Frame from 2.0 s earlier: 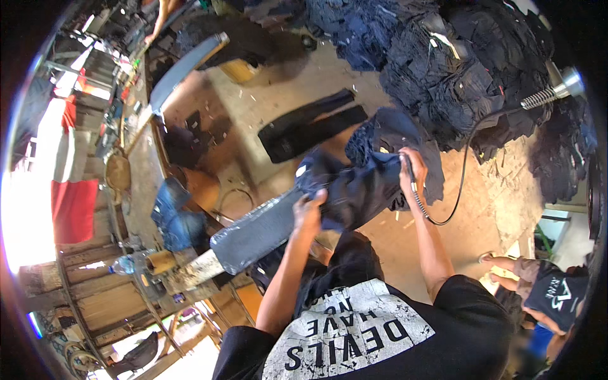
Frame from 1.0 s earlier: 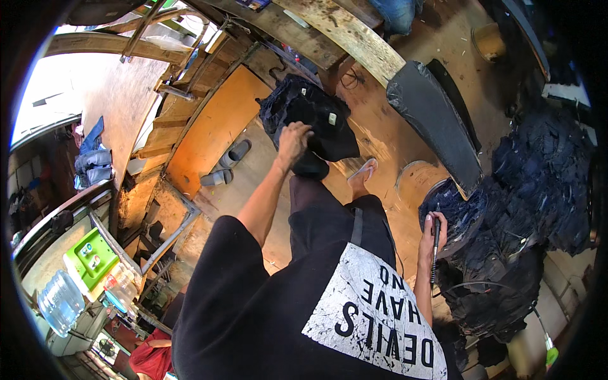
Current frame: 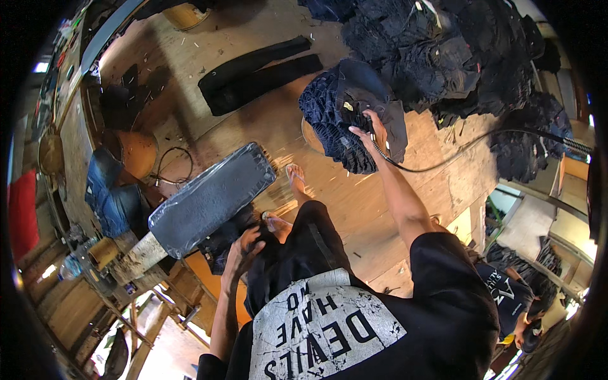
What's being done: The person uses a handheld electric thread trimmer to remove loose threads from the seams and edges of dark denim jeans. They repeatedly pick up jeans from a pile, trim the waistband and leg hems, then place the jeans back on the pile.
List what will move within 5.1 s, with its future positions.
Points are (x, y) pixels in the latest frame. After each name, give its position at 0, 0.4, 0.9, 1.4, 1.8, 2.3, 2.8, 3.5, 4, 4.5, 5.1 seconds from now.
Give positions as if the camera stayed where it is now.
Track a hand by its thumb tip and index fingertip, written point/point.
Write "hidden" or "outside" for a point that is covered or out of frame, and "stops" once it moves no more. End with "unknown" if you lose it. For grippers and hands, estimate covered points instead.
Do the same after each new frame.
handheld electric thread trimmer: (374, 141) (375, 138) (271, 196) (213, 205) (227, 183) (229, 175) (195, 232) (195, 232) (195, 230) stops
dark blue denim shorts with Dior label: (366, 106) (346, 130) (301, 136) (224, 176) (227, 176) (232, 182) (228, 163) stops
left hand: (265, 245)/(258, 230) (335, 134)/(331, 100) (215, 155)/(229, 136) (191, 229)/(169, 215) (193, 225)/(176, 218) (188, 231)/(168, 228) (187, 233)/(164, 232) (184, 237)/(165, 233) (177, 238)/(164, 236) (185, 237)/(161, 235) (184, 237)/(162, 236)
right hand: (355, 127)/(366, 112) (359, 130)/(368, 114) (263, 197)/(258, 179) (199, 217)/(191, 197) (211, 200)/(202, 175) (208, 173)/(207, 166) (193, 233)/(181, 230) (193, 233)/(182, 231) (193, 232)/(182, 229) stops

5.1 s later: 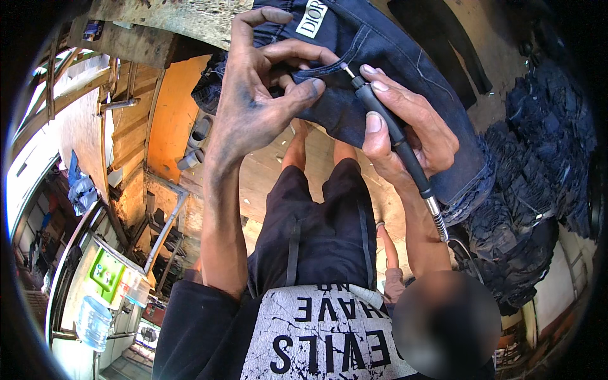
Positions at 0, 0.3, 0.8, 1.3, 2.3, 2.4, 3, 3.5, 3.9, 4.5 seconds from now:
handheld electric thread trimmer: (391, 127) (394, 126) (396, 122) (399, 118) (404, 108) (404, 106) (407, 111) (443, 167) (483, 165) (455, 179)
dark blue denim shorts with Dior label: (389, 62) (391, 62) (390, 61) (390, 63) (374, 76) (371, 78) (365, 82) (321, 46) (310, 51) (358, 89)
left hand: (323, 82)/(283, 17) (326, 83)/(287, 18) (325, 84)/(288, 19) (319, 86)/(292, 19) (307, 89)/(297, 26) (308, 89)/(300, 25) (328, 89)/(303, 23) outside (445, 97)/(442, 62) (440, 48)/(429, 35)
right hand: (371, 112)/(374, 83) (371, 112)/(378, 81) (376, 106)/(382, 77) (379, 104)/(386, 73) (382, 92)/(395, 64) (384, 89)/(396, 63) (387, 94)/(396, 68) (414, 132)/(434, 110) (457, 133)/(473, 115) (440, 163)/(441, 148)

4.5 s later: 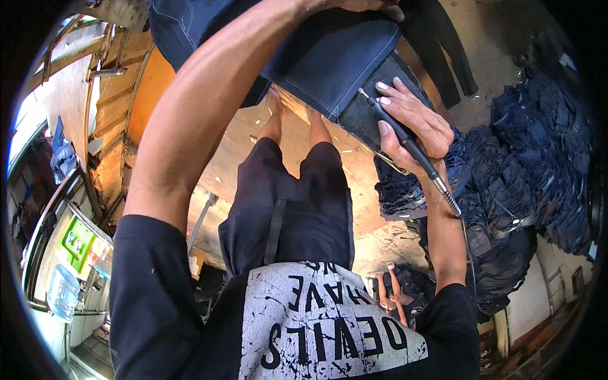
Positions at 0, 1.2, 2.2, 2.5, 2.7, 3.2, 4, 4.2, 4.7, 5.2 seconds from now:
handheld electric thread trimmer: (401, 135) (399, 129) (393, 137) (391, 145) (390, 146) (411, 130) (374, 161) (372, 161) (375, 156) (382, 152)
dark blue denim shorts with Dior label: (313, 55) (318, 61) (318, 63) (318, 63) (319, 63) (291, 34) (303, 64) stops
left hand: (394, 12)/(384, 2) (397, 13)/outside (398, 14)/outside (398, 15)/outside (398, 17)/outside (301, 85)/(227, 71) (315, 124)/(310, 119) stops
right hand: (384, 118)/(383, 100) (382, 115)/(380, 96) (377, 126)/(373, 107) (375, 132)/(368, 115) (376, 132)/(368, 116) (398, 112)/(404, 94) (362, 146)/(357, 130) (359, 147)/(354, 130) (363, 144)/(360, 127) (374, 138)/(375, 119)

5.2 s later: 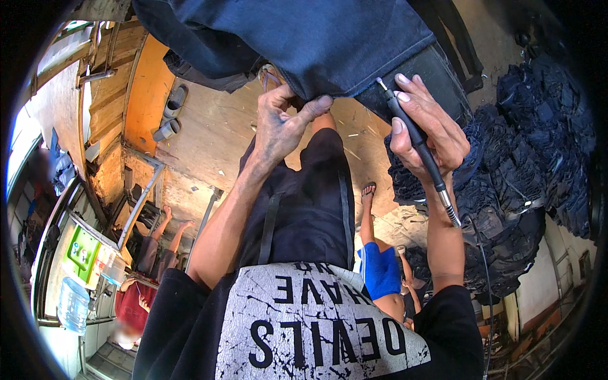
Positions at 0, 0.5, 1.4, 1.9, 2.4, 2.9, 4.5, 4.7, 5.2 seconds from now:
handheld electric thread trimmer: (411, 131) (399, 146) (415, 133) (421, 126) (423, 124) (429, 119) (433, 128) (421, 125) (411, 132)
left hand: (329, 103)/(323, 98) (331, 101)/(325, 98) (334, 94)/(329, 89) (332, 94)/(326, 88) (333, 95)/(327, 87) (333, 95)/(328, 91) (340, 101)/(336, 94) (336, 97)/(333, 91) (333, 95)/(330, 89)
right hand: (400, 115)/(401, 93) (381, 131)/(380, 110) (400, 119)/(399, 98) (411, 112)/(410, 88) (415, 109)/(415, 86) (419, 103)/(424, 82) (424, 118)/(426, 94) (416, 117)/(418, 93) (397, 122)/(396, 100)

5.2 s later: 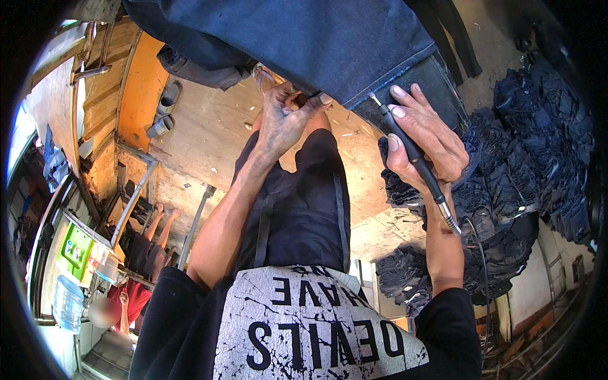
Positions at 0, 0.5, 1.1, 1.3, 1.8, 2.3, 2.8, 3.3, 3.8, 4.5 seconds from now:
handheld electric thread trimmer: (406, 142) (411, 136) (490, 154) (439, 74) (437, 64) (525, 178) (378, 91) (411, 81) (275, 35) (266, 30)
dark blue denim shorts with Dior label: (306, 42) (308, 35) outside outside outside (516, 160) outside outside outside outside
left hand: (327, 99)/(324, 93) (328, 97)/(323, 91) (178, 53)/(150, 34) unknown
right hand: (392, 131)/(392, 109) (399, 124)/(401, 101) (488, 116)/(490, 101) (394, 28)/(442, 19) (426, 45)/(443, 40) (532, 171)/(533, 169) (338, 77)/(352, 52) (382, 40)/(389, 15) (255, 27)/(238, 0) (251, 28)/(235, 5)

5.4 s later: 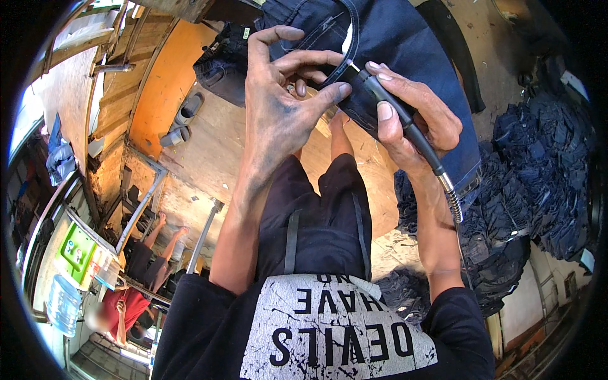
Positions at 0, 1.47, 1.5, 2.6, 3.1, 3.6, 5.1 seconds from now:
handheld electric thread trimmer: (399, 112) (405, 99) (405, 99) (407, 105) (460, 154) (467, 176) (440, 194)
dark blue denim shorts with Dior label: (397, 57) (387, 52) (388, 51) (394, 55) (380, 60) (377, 64) (378, 95)
left hand: (343, 89)/(300, 37) (348, 92)/(308, 39) (349, 93)/(308, 39) (350, 91)/(310, 37) (322, 39)/outside (435, 152)/(387, 106) (404, 160)/(382, 131)
right hand: (383, 103)/(381, 75) (387, 90)/(392, 65) (387, 89)/(393, 64) (391, 89)/(394, 65) (454, 135)/(457, 104) (465, 158)/(466, 135) (435, 183)/(436, 168)

